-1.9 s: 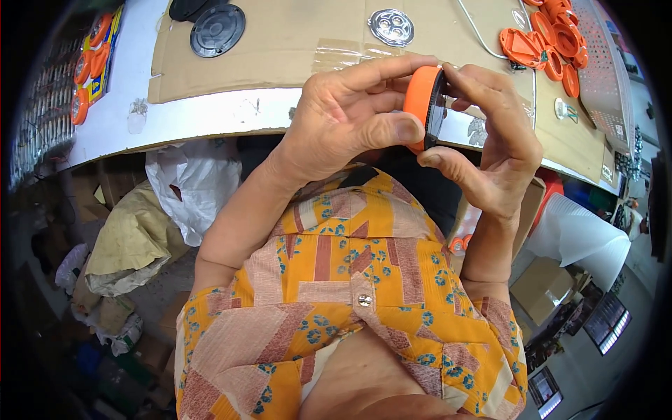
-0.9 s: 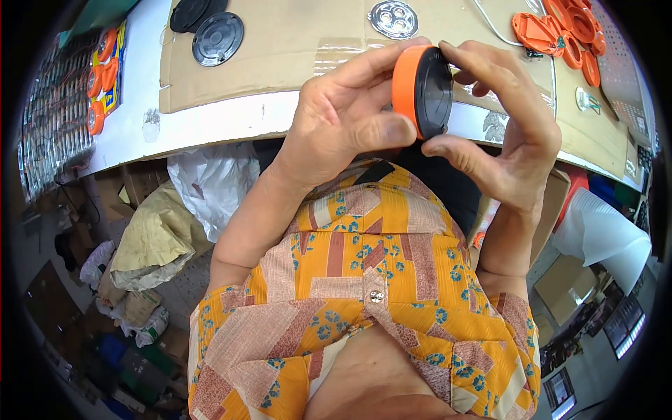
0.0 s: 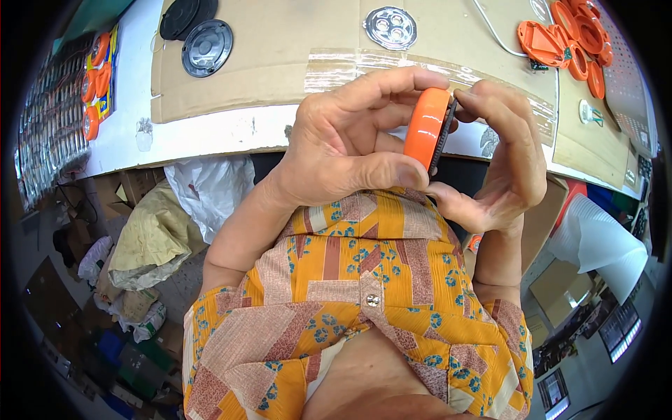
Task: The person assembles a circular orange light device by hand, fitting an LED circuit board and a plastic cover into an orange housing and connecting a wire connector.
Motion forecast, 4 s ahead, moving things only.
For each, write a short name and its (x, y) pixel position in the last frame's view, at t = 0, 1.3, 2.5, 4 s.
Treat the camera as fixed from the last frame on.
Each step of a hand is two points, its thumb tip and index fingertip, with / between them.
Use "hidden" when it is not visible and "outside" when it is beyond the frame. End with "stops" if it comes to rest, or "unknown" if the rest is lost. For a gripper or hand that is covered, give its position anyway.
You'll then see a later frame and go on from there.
round orange pumpkin light: (426, 132) (386, 102) (394, 126) (435, 111)
black round back cover: (444, 132) (407, 116) (399, 127) (444, 121)
left hand: (424, 182)/(441, 78) (424, 128)/(420, 88) (407, 106)/(431, 73) (420, 28)/(467, 108)
right hand: (427, 176)/(467, 94) (405, 148)/(445, 86) (436, 116)/(431, 97) (416, 158)/(449, 80)

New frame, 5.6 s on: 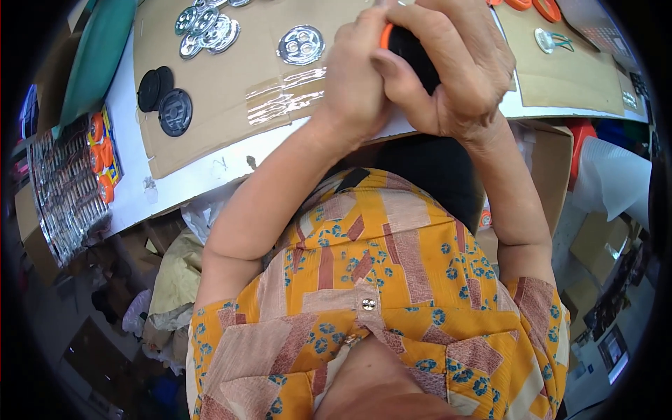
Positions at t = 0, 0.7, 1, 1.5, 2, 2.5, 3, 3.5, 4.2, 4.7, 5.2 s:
round orange pumpkin light: (399, 49) (401, 51) (404, 50) (397, 48) (405, 44) (384, 45) (420, 47) (411, 80) (393, 89) (371, 80) (446, 96)
black round back cover: (413, 59) (420, 60) (421, 61) (406, 55) (416, 55) (397, 46) hidden hidden hidden hidden hidden
left hand: (441, 70)/outside (427, 61)/(401, 28) (423, 77)/(399, 21) (399, 54)/(377, 18) (419, 62)/(398, 29) (383, 19)/(387, 19) (368, 33)/(398, 22) (388, 61)/(389, 58) (399, 96)/(388, 68) (362, 86)/(354, 55) (442, 102)/(425, 67)
right hand: (373, 49)/(406, 3) (392, 51)/(407, 26) (401, 46)/(416, 21) (385, 43)/(406, 24) (395, 41)/(408, 30) (376, 64)/(403, 9) (437, 65)/(428, 27) (464, 40)/(410, 66) (445, 65)/(406, 74) (414, 59)/(394, 86) (474, 100)/(452, 94)

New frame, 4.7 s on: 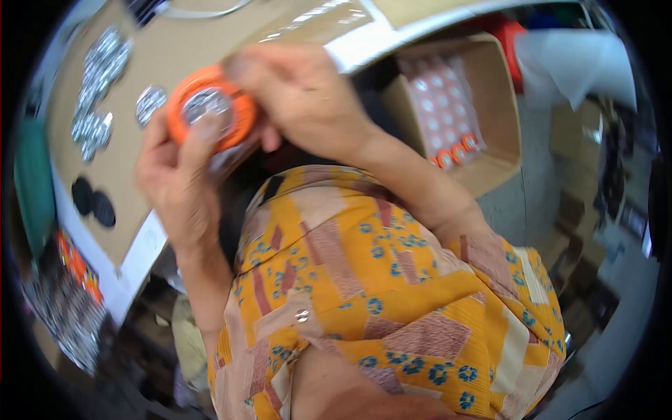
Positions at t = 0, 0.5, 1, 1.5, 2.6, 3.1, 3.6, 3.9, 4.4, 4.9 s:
round orange pumpkin light: (211, 109) (276, 84) (416, 80) (427, 89) (419, 151) hidden hidden hidden hidden hidden
left hand: (206, 119)/(196, 90) (268, 95)/(248, 67) (414, 91)/(400, 58) (436, 93)/(424, 73) (391, 100)/(378, 89) (392, 111)/(386, 97) (383, 214)/(378, 161) (292, 206)/(291, 161) (192, 210)/(191, 165) (175, 202)/(178, 154)
right hand: (232, 67)/(235, 101) (302, 71)/(289, 75) (443, 75)/(418, 70) (461, 82)/(434, 72) (424, 147)/(423, 139) (407, 152)/(405, 147) (469, 92)/(462, 95) (386, 259)/(343, 282) (217, 390)/(147, 365) outside/(177, 348)

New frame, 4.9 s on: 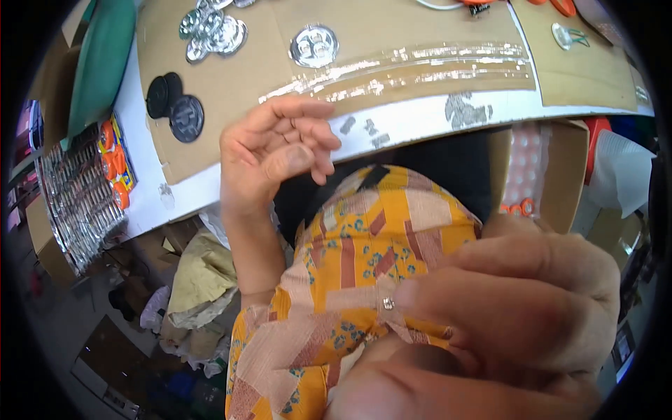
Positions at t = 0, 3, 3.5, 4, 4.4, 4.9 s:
orange inner housing base: outside outside outside outside outside (382, 68)
triangular LED circuit board: (479, 9) (479, 9) (479, 9) (472, 25) (464, 40) (398, 31)

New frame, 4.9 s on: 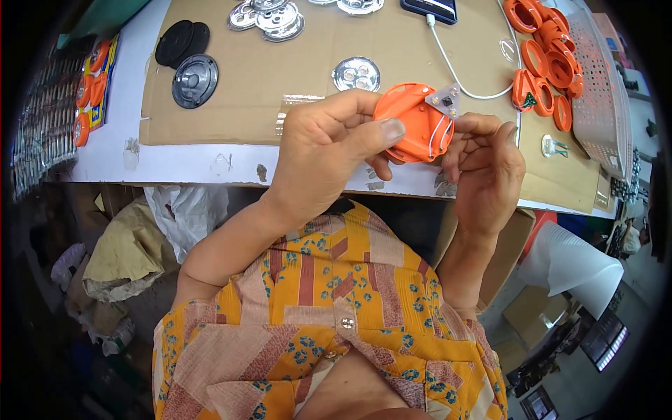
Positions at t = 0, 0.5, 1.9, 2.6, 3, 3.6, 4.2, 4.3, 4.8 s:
orange inner housing base: (414, 123) (400, 169) (397, 152) (404, 174) (405, 178) (392, 183) (392, 185) (395, 189) (389, 188)
triangular LED circuit board: (445, 101) (409, 134) (397, 187) (409, 186) (405, 196) (386, 207) (388, 203) (392, 201) (391, 197)
left hand: (395, 125)/(402, 120) (397, 158)/(408, 127) (396, 149)/(382, 129) (395, 161)/(392, 123) (394, 170)/(409, 139) (402, 174)/(408, 149) (397, 168)/(405, 148) (391, 163)/(401, 150) (390, 172)/(403, 150)
right hand: (510, 126)/(460, 119) (437, 133)/(429, 112) (430, 181)/(438, 155) (409, 195)/(423, 185) (415, 220)/(419, 198) (406, 229)/(406, 206) (405, 223)/(406, 205) stops

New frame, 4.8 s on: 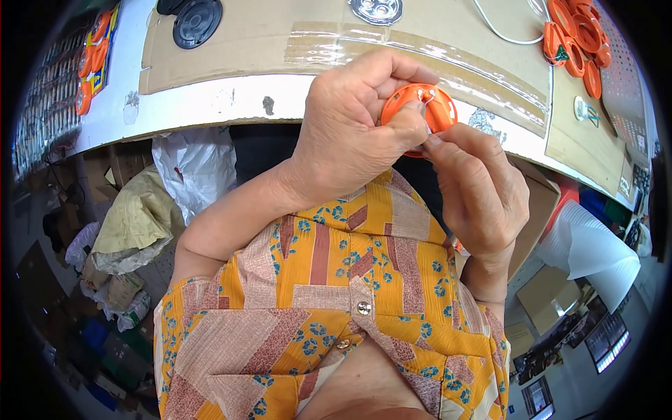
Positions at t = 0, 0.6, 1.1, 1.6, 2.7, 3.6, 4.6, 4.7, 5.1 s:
orange inner housing base: (419, 118) (421, 113) (417, 110) (415, 102) (411, 102) stops
triangular LED circuit board: (420, 134) (419, 127) (416, 119) (420, 106) (415, 100) stops
left hand: (419, 104)/(432, 81) (411, 88)/(429, 73) (409, 83)/(424, 75) (403, 94)/(423, 65) (408, 104)/(418, 63) (404, 107)/(420, 67) (399, 103)/(406, 59) stops
right hand: (441, 165)/(442, 141) (434, 148)/(439, 140) (447, 142)/(438, 127) (446, 131)/(437, 105) (437, 125)/(426, 106) (438, 122)/(433, 102) (453, 115)/(462, 105) (452, 115)/(461, 104) (429, 118)/(439, 100)

